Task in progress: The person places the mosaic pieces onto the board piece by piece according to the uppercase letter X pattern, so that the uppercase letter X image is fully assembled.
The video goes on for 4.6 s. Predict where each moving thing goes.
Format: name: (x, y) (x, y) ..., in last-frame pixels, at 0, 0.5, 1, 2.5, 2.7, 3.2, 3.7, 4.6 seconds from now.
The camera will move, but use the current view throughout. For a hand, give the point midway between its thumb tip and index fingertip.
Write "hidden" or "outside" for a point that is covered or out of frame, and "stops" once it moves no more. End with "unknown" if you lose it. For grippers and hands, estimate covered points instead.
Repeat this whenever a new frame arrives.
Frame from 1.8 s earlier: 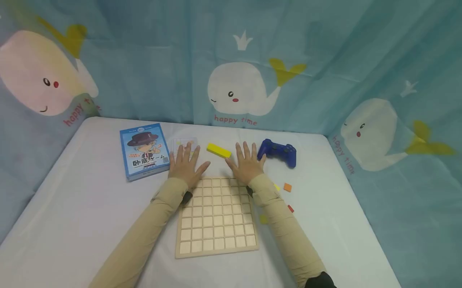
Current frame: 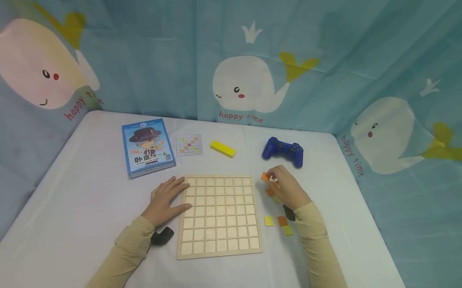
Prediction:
orange square tile: (265, 177) (228, 183) (210, 190) (199, 191) stops
right hand: (264, 180) (226, 187) (208, 193) (197, 194) (196, 194) (197, 193) (267, 189) (279, 192)

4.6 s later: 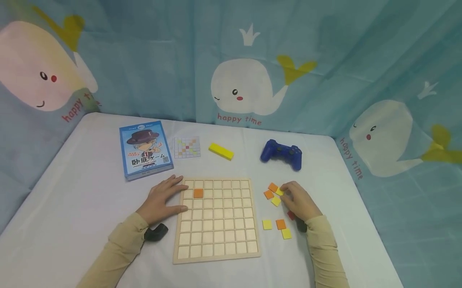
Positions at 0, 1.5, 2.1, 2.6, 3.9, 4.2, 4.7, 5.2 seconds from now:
yellow square tile: (279, 191) (236, 192) stops
yellow square tile: (276, 201) (276, 201) (276, 201) (276, 201) (275, 197) (263, 190) (227, 194) (209, 201)
right hand: (277, 195) (234, 195) (234, 195) (276, 206) (274, 200) (261, 194) (225, 197) (207, 203)

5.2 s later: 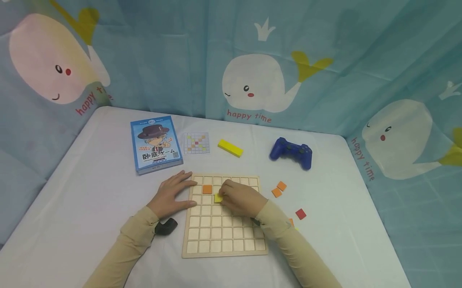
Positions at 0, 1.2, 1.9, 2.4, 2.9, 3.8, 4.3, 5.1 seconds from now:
orange square tile: (282, 186) (282, 186) (281, 185) (282, 184) (277, 182) (238, 197) stops
right hand: (216, 200) (216, 199) (275, 188) (278, 185) (273, 184) (236, 200) (232, 202) (263, 211)

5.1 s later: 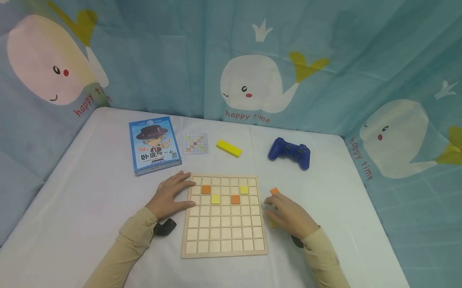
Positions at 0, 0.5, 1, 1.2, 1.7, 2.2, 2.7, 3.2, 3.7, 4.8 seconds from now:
yellow square tile: (273, 223) (273, 222) (273, 223) (271, 221) (246, 208) (226, 209) stops
left hand: (189, 194) (190, 211) (189, 211) (189, 211) (188, 209) stops
right hand: (261, 211) (273, 226) (271, 226) (270, 225) (245, 214) (224, 214) (223, 212) (223, 211) (262, 192) (267, 190)

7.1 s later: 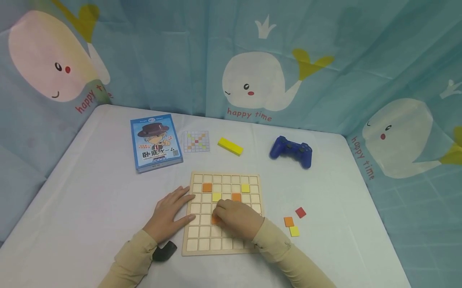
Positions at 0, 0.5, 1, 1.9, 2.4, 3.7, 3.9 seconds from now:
orange square tile: (289, 222) (289, 222) (289, 222) (287, 220) (264, 214) (236, 218) (236, 218)
right hand: (210, 221) (236, 217) (285, 230) (282, 222) (259, 219) (228, 220) (228, 220)

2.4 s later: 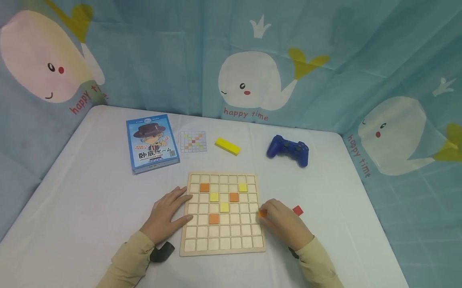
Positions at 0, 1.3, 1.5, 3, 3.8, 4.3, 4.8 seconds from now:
orange square tile: (262, 214) (234, 218) stops
yellow square tile: (291, 228) (291, 228) (291, 228) (291, 228) (291, 227) (285, 222) (263, 214)
right hand: (257, 218) (226, 220) (226, 219) (283, 228) (289, 232) (283, 228) (261, 219)

